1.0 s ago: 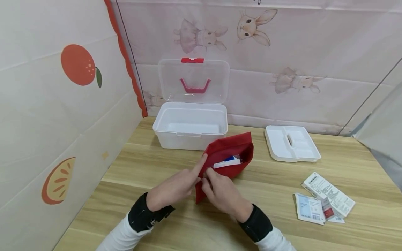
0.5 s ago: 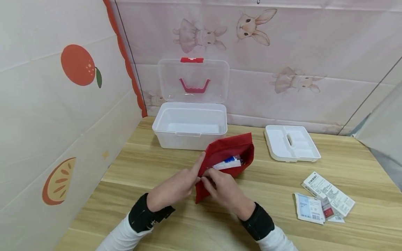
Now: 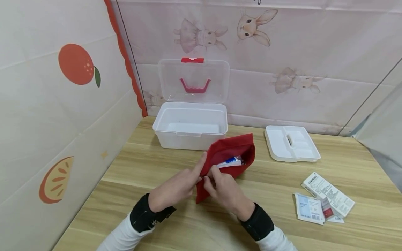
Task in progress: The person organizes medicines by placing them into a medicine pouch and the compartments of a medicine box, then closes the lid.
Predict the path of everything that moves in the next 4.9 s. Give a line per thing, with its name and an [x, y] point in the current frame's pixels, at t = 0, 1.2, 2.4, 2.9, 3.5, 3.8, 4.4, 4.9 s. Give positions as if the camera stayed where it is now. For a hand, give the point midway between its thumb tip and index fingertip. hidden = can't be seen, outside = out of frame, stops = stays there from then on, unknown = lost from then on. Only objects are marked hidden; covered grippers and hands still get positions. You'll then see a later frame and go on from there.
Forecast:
right hand: [203, 179] [203, 175] [207, 173] [210, 170] [214, 168] [215, 168] [219, 166] [223, 164]

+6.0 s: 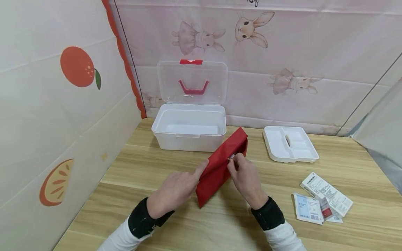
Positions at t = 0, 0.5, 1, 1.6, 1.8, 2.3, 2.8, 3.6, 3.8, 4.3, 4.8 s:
right hand: [228, 162] [230, 161] [233, 160] [235, 158] [236, 158] [240, 157] [243, 156] [245, 155] [246, 155] [249, 154] [252, 153]

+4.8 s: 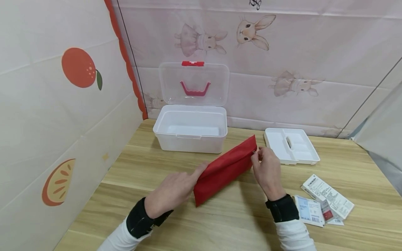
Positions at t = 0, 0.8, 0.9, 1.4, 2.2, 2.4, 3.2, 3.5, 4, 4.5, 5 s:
red zippered medicine pouch: [225, 170] [225, 171] [225, 171] [225, 171] [226, 172] [225, 171] [227, 167] [228, 165] [237, 173] [242, 194] [223, 210]
left hand: [198, 176] [198, 176] [198, 176] [197, 176] [197, 177] [197, 176] [196, 174] [196, 173] [210, 187] [213, 185] [224, 174]
right hand: [253, 155] [256, 154] [256, 154] [258, 154] [260, 154] [260, 152] [262, 149] [262, 148] [266, 145] [253, 148] [225, 166]

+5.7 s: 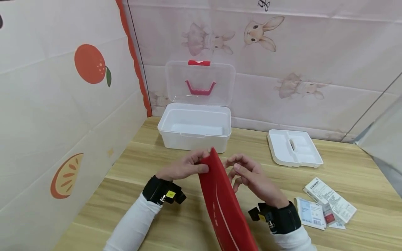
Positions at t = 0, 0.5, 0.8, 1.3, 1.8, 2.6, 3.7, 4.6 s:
red zippered medicine pouch: [225, 206] [208, 138] [196, 109] [194, 106] [194, 113] [197, 117] [198, 125] [198, 127]
left hand: [206, 166] [170, 122] [161, 109] [163, 105] [167, 109] [167, 112] [175, 126] [180, 123]

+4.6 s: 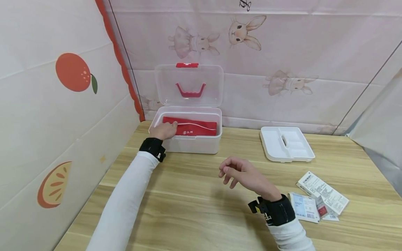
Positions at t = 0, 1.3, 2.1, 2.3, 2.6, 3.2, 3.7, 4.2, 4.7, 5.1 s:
white compartment tray: [286, 144] [286, 144] [286, 144] [286, 144] [284, 144] [282, 142] [281, 138] [267, 156] [241, 176] [236, 179]
left hand: [171, 125] [201, 140] [226, 172] [226, 175] [225, 176] [221, 174] [221, 173] [218, 174] [213, 176] [209, 176]
right hand: [218, 169] [233, 163] [269, 154] [287, 149] [289, 151] [281, 153] [280, 150] [266, 171] [241, 192] [235, 193]

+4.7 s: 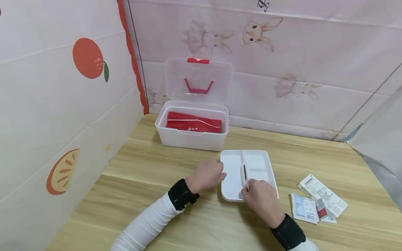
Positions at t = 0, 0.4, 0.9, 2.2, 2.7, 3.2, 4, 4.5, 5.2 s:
white medicine carton: [323, 195] [323, 195] [323, 195] [321, 193] [322, 190] [321, 178] [320, 160] [314, 148] [262, 160]
left hand: [220, 174] [215, 173] [214, 173] [215, 169] [213, 165] [212, 163] [213, 162] [213, 163] [228, 161]
right hand: [247, 191] [241, 191] [240, 190] [314, 194] [315, 189] unknown

